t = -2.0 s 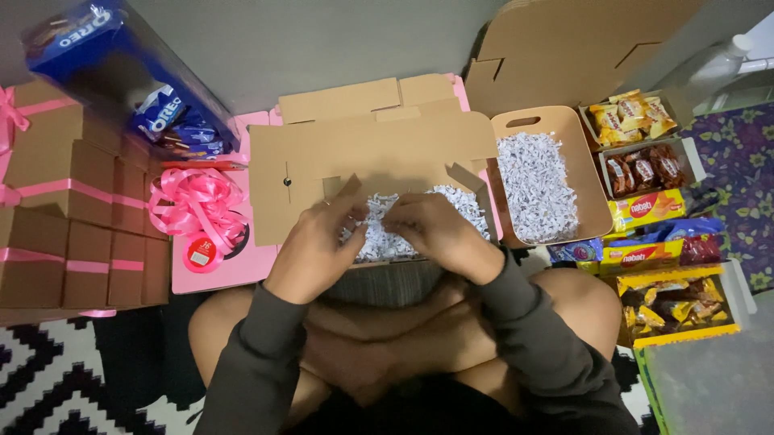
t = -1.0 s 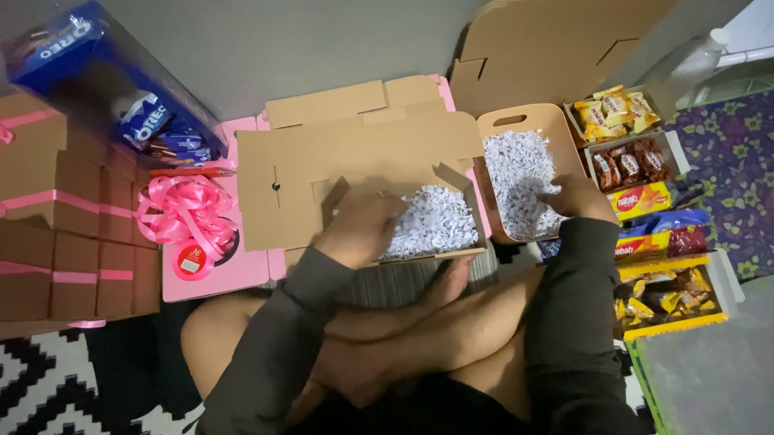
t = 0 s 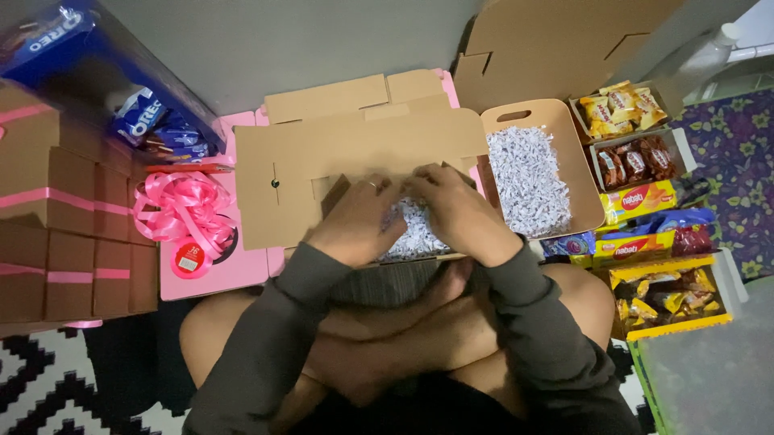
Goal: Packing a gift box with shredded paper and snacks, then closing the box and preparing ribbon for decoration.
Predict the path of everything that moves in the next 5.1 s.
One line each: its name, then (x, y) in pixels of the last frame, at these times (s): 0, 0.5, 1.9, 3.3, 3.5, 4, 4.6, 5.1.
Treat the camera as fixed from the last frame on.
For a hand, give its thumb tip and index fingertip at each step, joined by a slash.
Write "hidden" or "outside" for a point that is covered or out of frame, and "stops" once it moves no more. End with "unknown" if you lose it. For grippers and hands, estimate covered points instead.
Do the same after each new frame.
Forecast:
long cartoon-printed snack pack: hidden hidden hidden hidden hidden hidden (428, 209) (364, 242)
left hand: (411, 216)/(402, 197) (376, 207)/(379, 197) (307, 297)/(303, 313) (478, 342)/(467, 291) (477, 346)/(466, 296) (477, 345)/(464, 296) (472, 349)/(459, 296) (465, 349)/(451, 304)
right hand: (424, 199)/(411, 195) (439, 201)/(424, 195) (490, 167)/(486, 170) (650, 264)/(640, 233) (642, 289)/(635, 291) (668, 299)/(672, 291) (454, 223)/(455, 197) (376, 240)/(367, 226)

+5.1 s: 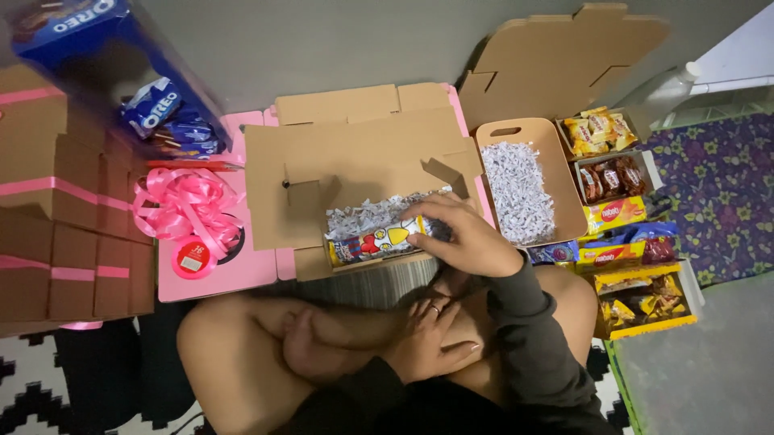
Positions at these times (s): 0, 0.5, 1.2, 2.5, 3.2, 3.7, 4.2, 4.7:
brown snack packet: hidden hidden hidden hidden hidden (646, 151) (514, 169) (447, 208)
left hand: (475, 346)/(460, 303) (472, 345)/(464, 299) (471, 337)/(457, 287) (473, 336)/(457, 292) (468, 335)/(462, 295) (476, 330)/(460, 289) stops
right hand: (408, 238)/(397, 224) (448, 211)/(450, 185) (560, 250)/(569, 248) (580, 244)/(588, 247) (581, 175)/(590, 177) (646, 154)/(644, 152) (519, 170)/(521, 158) (450, 208)/(464, 183)

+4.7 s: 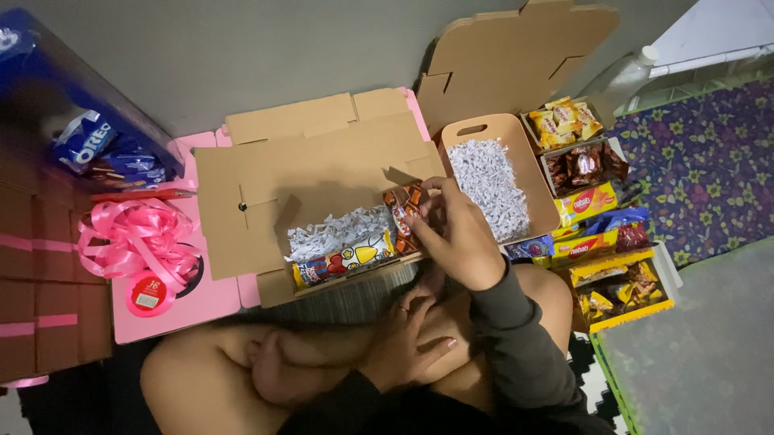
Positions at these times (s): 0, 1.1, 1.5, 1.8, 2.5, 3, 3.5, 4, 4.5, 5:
yellow snack packet: hidden hidden (564, 116) (564, 114) (405, 176) (330, 239) (332, 230) (338, 240) stops
left hand: (454, 343)/(435, 299) (452, 339)/(434, 296) (451, 332)/(432, 293) (457, 332)/(435, 293) (442, 339)/(449, 317) (308, 291)/(268, 279) (292, 238)/(290, 214) (287, 241)/(303, 222) (283, 232)/(301, 226) (280, 228)/(291, 231)
right hand: (409, 218)/(421, 191) (571, 140)/(566, 138) (536, 135)/(559, 128) (550, 135)/(558, 125) (437, 172)/(424, 162) (342, 225)/(333, 221) (350, 215)/(340, 216) (429, 190)/(413, 191) stops

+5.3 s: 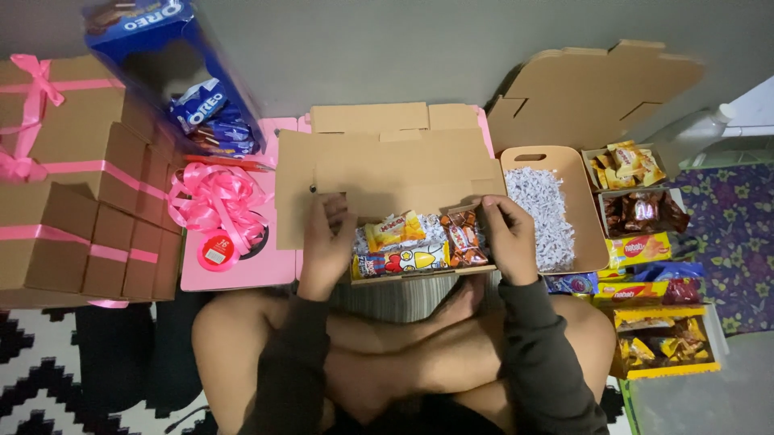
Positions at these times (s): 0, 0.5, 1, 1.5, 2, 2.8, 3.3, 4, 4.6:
left hand: (347, 213)/(342, 199) (363, 208)/(297, 190) (336, 215)/(337, 213) (322, 232)/(348, 229) (337, 224)/(348, 220) (392, 263)/(365, 216) (405, 265)/(364, 215) (389, 257)/(361, 211) (394, 281)/(329, 248)
right hand: (489, 200)/(478, 202) (484, 207)/(538, 182) (526, 205)/(496, 208) (540, 213)/(499, 210) (533, 210)/(494, 201) (451, 252)/(463, 219) (437, 257)/(456, 227) (451, 244)/(478, 218) (443, 304)/(468, 269)

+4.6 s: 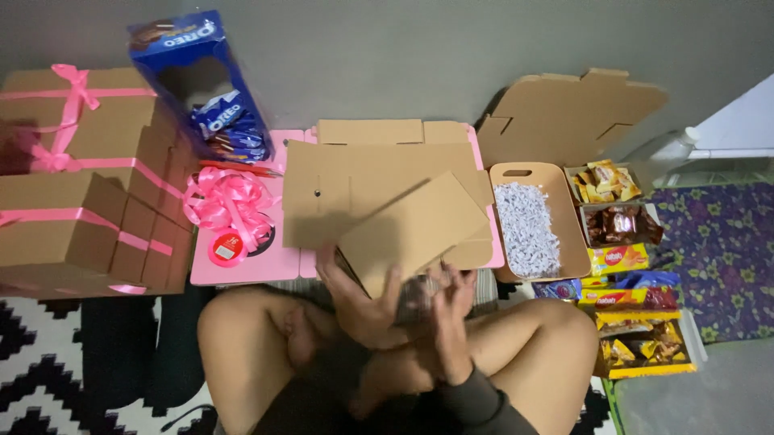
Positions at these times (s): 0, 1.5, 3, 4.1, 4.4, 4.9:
small cardboard gift box: (411, 232) (403, 211) stops
pink ribbon roll: (227, 249) (227, 249) (323, 298) (367, 431) outside outside
left hand: (393, 269)/(333, 238) (244, 264)/(236, 254) (314, 291)/(326, 272) outside/(338, 404) outside outside
right hand: (437, 291)/(460, 264) (365, 332)/(362, 329) (362, 329)/(362, 313) (383, 426)/(380, 412) outside/(378, 429) outside/(385, 429)

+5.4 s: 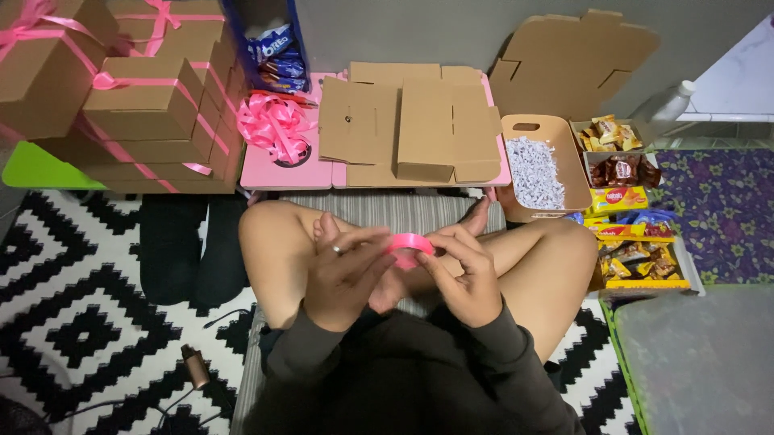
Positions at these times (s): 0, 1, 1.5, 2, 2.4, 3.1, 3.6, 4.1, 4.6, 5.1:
pink ribbon roll: (409, 248) (412, 250) (412, 250) (418, 254) (421, 257) (395, 269) (356, 254) (328, 260) (397, 273) (409, 261)
left hand: (395, 252)/(395, 239) (403, 247)/(395, 243) (393, 248)/(389, 244) (397, 250)/(392, 246) (412, 254)/(400, 248) (386, 276)/(383, 261) (362, 266)/(352, 250) (358, 259)/(352, 245) (407, 268)/(393, 280) (407, 263)/(399, 249)
right hand: (419, 253)/(416, 243) (446, 297)/(451, 287) (494, 240)/(508, 245) (407, 275)/(405, 243) (409, 262)/(402, 266) (415, 285)/(411, 277) (433, 293)/(428, 296) (479, 299)/(476, 308) (420, 284)/(422, 248) (418, 278)/(420, 261)

